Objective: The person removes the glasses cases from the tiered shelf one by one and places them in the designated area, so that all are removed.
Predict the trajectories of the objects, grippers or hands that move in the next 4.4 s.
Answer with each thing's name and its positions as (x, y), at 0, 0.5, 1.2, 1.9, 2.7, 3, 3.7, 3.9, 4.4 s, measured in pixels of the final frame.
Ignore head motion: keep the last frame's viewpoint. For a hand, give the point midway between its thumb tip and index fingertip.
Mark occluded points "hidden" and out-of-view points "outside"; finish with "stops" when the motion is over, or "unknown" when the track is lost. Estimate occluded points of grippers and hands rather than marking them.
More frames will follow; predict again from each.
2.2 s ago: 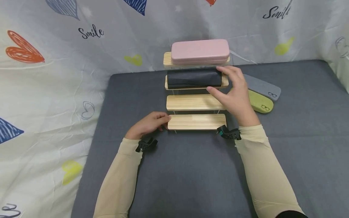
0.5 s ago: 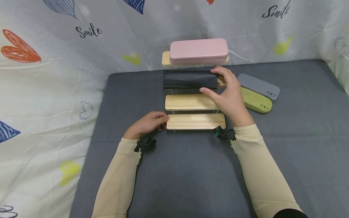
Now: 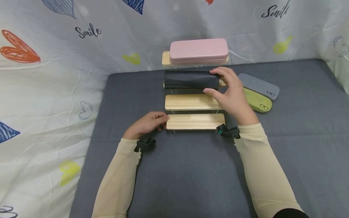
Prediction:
black glasses case: (191, 80) (191, 80) (192, 81) (192, 81) (196, 82) (198, 83) (201, 85) (203, 85) (208, 87)
right hand: (206, 81) (205, 81) (206, 82) (206, 83) (210, 84) (212, 86) (216, 87) (218, 88) (223, 92)

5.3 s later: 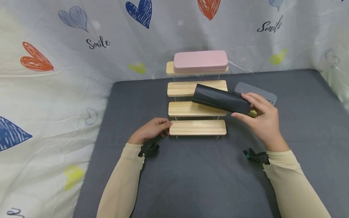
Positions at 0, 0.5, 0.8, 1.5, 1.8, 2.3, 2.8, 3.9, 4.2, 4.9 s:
black glasses case: (222, 99) (230, 101) (236, 103) (249, 103) (253, 104) (254, 110) (251, 113) (249, 117) stops
right hand: (237, 107) (245, 109) (251, 111) (264, 112) (268, 113) (267, 118) (262, 120) (259, 121) stops

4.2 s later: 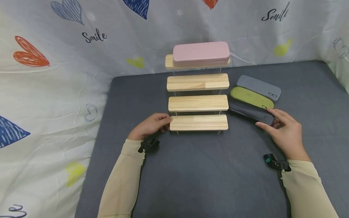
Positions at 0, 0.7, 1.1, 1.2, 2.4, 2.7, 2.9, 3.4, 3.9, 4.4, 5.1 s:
right hand: (262, 117) (261, 118) (260, 118) (260, 118) (259, 119) (259, 118) (260, 118) (266, 115) (262, 112) (260, 106) (257, 89)

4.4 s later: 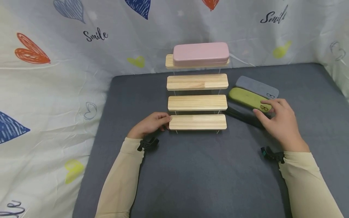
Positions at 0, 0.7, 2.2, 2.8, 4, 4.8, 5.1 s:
right hand: (258, 107) (255, 89) (242, 57) (226, 55) (210, 49) (208, 52) (208, 52)

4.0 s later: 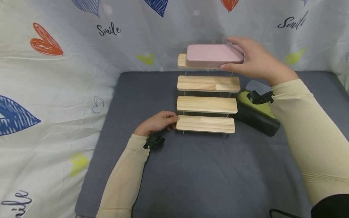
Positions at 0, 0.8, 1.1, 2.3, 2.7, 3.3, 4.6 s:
pink glasses case: (215, 56) (215, 56) (215, 56) (220, 56) (224, 57) (229, 61) (237, 71)
right hand: (225, 51) (222, 54) (222, 54) (227, 55) (231, 58) (236, 62) (245, 74)

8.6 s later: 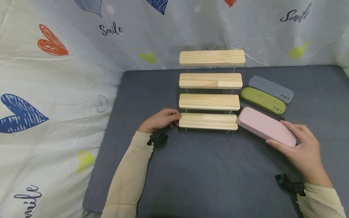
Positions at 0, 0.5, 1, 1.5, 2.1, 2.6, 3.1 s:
pink glasses case: (267, 128) (266, 130) (264, 131) (262, 130) (258, 130) (254, 129) (254, 129)
right hand: (274, 131) (274, 133) (271, 133) (267, 134) (262, 135) (260, 134) (259, 132)

